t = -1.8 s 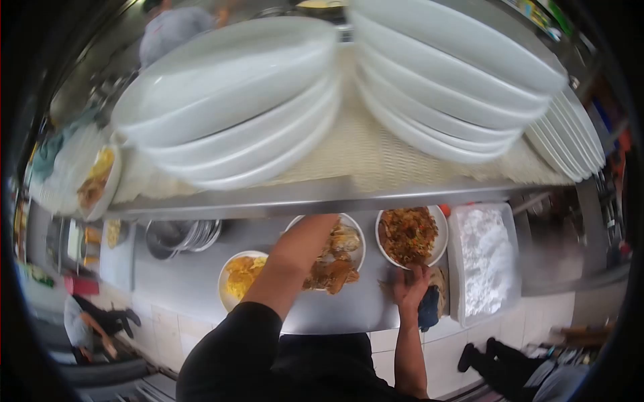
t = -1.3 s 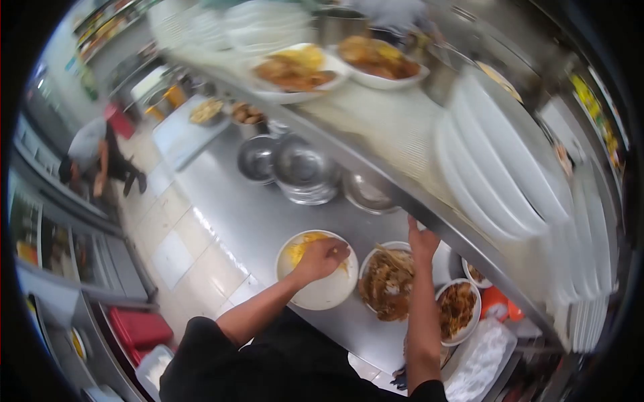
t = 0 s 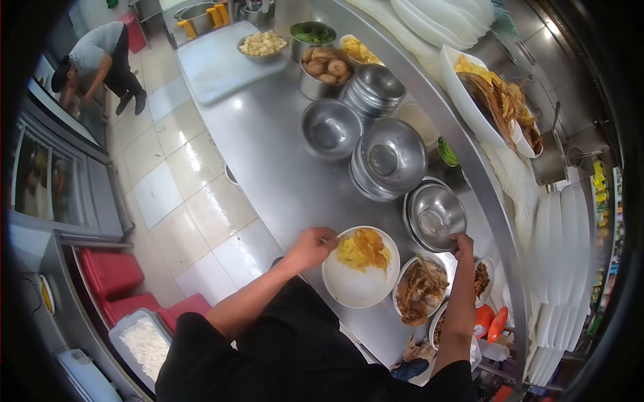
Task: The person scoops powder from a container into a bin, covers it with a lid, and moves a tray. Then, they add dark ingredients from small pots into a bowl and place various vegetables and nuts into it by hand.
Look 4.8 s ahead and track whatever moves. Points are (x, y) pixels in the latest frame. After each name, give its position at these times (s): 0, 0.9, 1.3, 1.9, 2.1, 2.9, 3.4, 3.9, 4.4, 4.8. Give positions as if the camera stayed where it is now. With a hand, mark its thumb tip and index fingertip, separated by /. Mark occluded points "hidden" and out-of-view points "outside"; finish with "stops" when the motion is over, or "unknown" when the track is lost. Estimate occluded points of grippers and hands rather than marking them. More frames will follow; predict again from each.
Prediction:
wide shiny steel bowl: (438, 216) (443, 218) (446, 228) (431, 227) (434, 224) (439, 218) stops
stack of wide steel bowls: (425, 219) (425, 219) (433, 231) (428, 234) (432, 225) stops
piece of fried chicken: hidden hidden hidden hidden hidden (389, 337) (389, 337) (397, 338) (435, 303) hidden
left hand: (338, 238)/(337, 234) (404, 231)/(402, 232) (419, 218)/(417, 223) (422, 213)/(419, 216) (422, 220)/(415, 220) (369, 138)/(360, 136) (373, 133)/(361, 131) (356, 125)/(347, 121) (342, 162)/(336, 160) (345, 228)/(340, 226)
right hand: (451, 233)/(451, 231) (460, 236)/(463, 233) (464, 239)/(469, 235) (460, 232)/(465, 229) (462, 235)/(466, 231) (423, 329)/(422, 331) (382, 361)/(398, 365) (391, 342)/(402, 346) (427, 309)/(445, 309) (407, 360)/(425, 369)

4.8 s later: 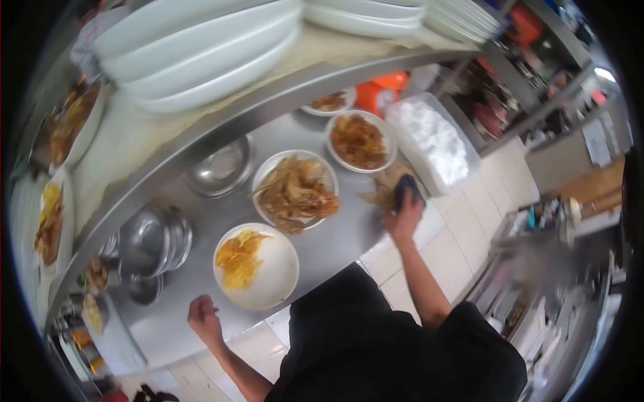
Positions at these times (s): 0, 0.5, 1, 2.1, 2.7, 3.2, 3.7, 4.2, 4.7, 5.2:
steel mixing bowl: hidden hidden hidden hidden (286, 234) (530, 186) (556, 139) (553, 115) (550, 106) (548, 107)
metal spoon: hidden hidden hidden hidden hidden (526, 77) (526, 77) (516, 76) (524, 71) (515, 66)
left hand: (205, 295)/(207, 296) (174, 300)/(175, 302) (142, 299)/(146, 305) (102, 245)/(95, 242) (263, 247)/(264, 250) (507, 178)/(504, 181) (517, 72)/(512, 67) (524, 74)/(519, 69) (529, 67)/(524, 63) (518, 56)/(513, 59)
right hand: (390, 207)/(409, 186) (401, 189)/(407, 175) (399, 196)/(409, 176) (405, 211)/(413, 201) (465, 218)/(460, 215) (535, 185)/(531, 178) (563, 127)/(559, 120) (547, 106)/(539, 92) (541, 100)/(533, 84) (539, 101)/(530, 83)

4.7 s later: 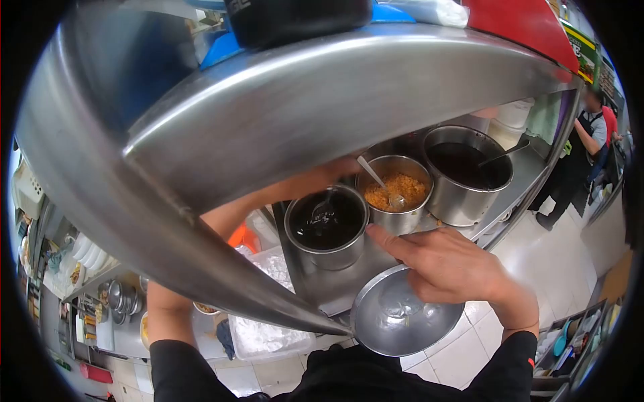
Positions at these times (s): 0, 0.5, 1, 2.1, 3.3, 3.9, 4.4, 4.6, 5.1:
steel mixing bowl: (406, 311) (397, 312) (394, 312) (402, 259) (428, 275) (424, 279) (427, 274) (418, 282) (415, 280)
metal spoon: (324, 206) (308, 199) (309, 213) (303, 185) (318, 213) (325, 217) (314, 216) (312, 225) (315, 226)
left hand: (360, 179)/(350, 170) (294, 173)/(283, 190) (292, 184)/(289, 207) (260, 167)/(261, 184) (300, 184)/(296, 208) (298, 187)/(297, 201) (286, 183)/(282, 203) (290, 192)/(282, 213) (289, 196)/(286, 213)
right hand: (421, 272)/(385, 227) (413, 274)/(379, 227) (413, 273)/(377, 228) (440, 219)/(421, 212) (467, 244)/(450, 232) (459, 247)/(439, 233) (463, 241)/(447, 231) (454, 248)/(437, 237) (451, 246)/(436, 236)

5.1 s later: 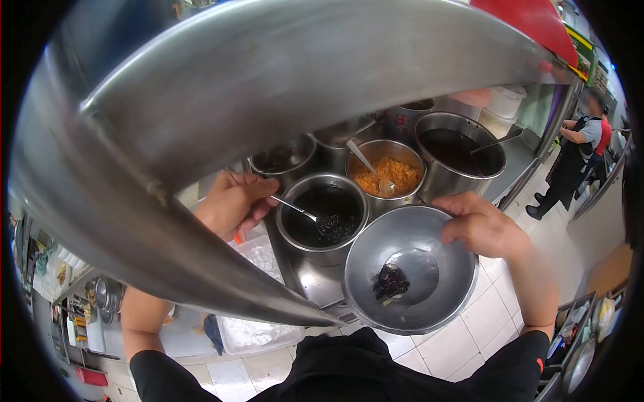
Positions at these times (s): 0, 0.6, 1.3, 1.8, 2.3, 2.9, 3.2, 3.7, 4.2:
steel mixing bowl: (411, 269) (398, 242) (404, 240) (410, 251) (410, 254) (406, 257) (408, 259) (407, 252) (393, 239)
metal spoon: (304, 213) (327, 174) hidden hidden hidden hidden hidden hidden hidden
left hand: (276, 181)/(273, 199) (259, 151)/(262, 171) (210, 127)/(222, 143) (260, 147)/(255, 148) (260, 151)/(253, 168) (271, 158)/(264, 168) (270, 156)/(269, 166) (256, 151)/(257, 159) (236, 132)/(243, 153)
right hand: (447, 233)/(431, 223) (443, 198)/(419, 188) (448, 200)/(427, 191) (452, 212)/(433, 200) (451, 215)/(432, 202) (446, 219)/(428, 208) (447, 221)/(432, 212) (449, 213)/(433, 203) (433, 195)/(413, 189)

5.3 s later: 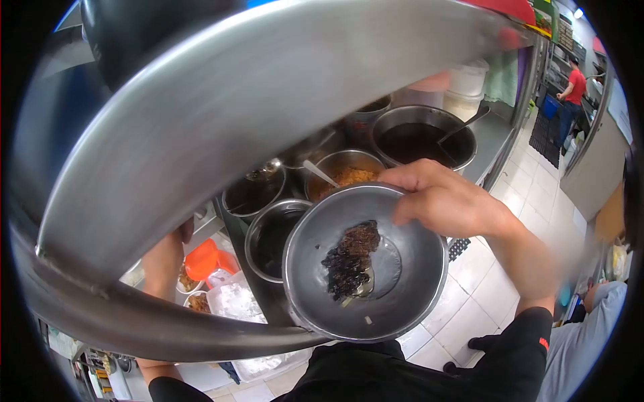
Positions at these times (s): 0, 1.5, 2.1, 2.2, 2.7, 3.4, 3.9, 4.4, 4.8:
steel mixing bowl: (364, 263) (389, 262) (371, 255) (371, 255) (369, 252) (424, 333) outside outside outside
metal spoon: (257, 173) hidden (309, 236) (312, 243) (275, 220) hidden hidden hidden hidden
left hand: (175, 181)/(186, 201) (205, 182)/(208, 197) (273, 247)/(263, 244) (273, 254)/(264, 251) (206, 228)/(215, 239) (223, 245)/(221, 244) outside outside outside
right hand: (402, 211)/(384, 205) (423, 213)/(402, 203) (404, 207)/(380, 200) (405, 208)/(382, 201) (401, 207)/(378, 199) (447, 313)/(428, 292) outside/(218, 397) outside outside/(161, 398)

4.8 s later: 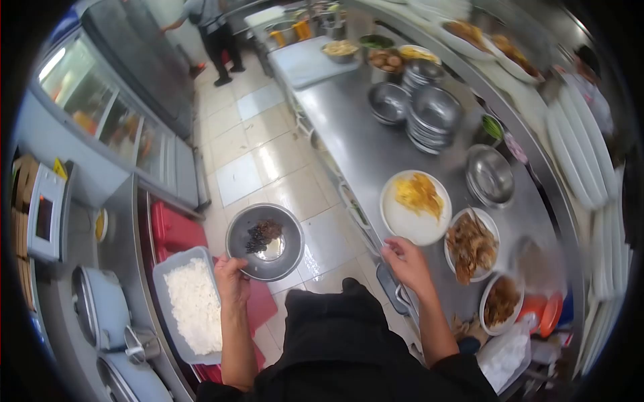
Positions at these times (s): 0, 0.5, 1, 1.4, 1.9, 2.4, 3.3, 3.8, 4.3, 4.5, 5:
steel mixing bowl: (265, 242) (235, 164) (232, 101) (205, 97) (238, 37) (254, 19) (277, 7) (278, 6) (281, 7) stops
bunch of pale ginger strips: hidden hidden hidden hidden hidden hidden (300, 12) (301, 11) (303, 1) outside (283, 5)
left hand: (242, 257)/(241, 246) (220, 177)/(219, 172) (217, 109)/(218, 105) (196, 103)/(195, 101) (227, 41)/(229, 39) (245, 20)/(247, 19) (270, 7)/(273, 6) (271, 6)/(273, 5) (274, 7)/(276, 7) stops
right hand: (386, 247)/(388, 238) (312, 156)/(319, 150) (310, 98)/(317, 95) (291, 60)/(296, 60) (292, 60)/(297, 58) (288, 16)/(290, 12) (300, 12)/(301, 11) (302, 12)/(302, 11) (301, 1)/(304, 2) outside outside

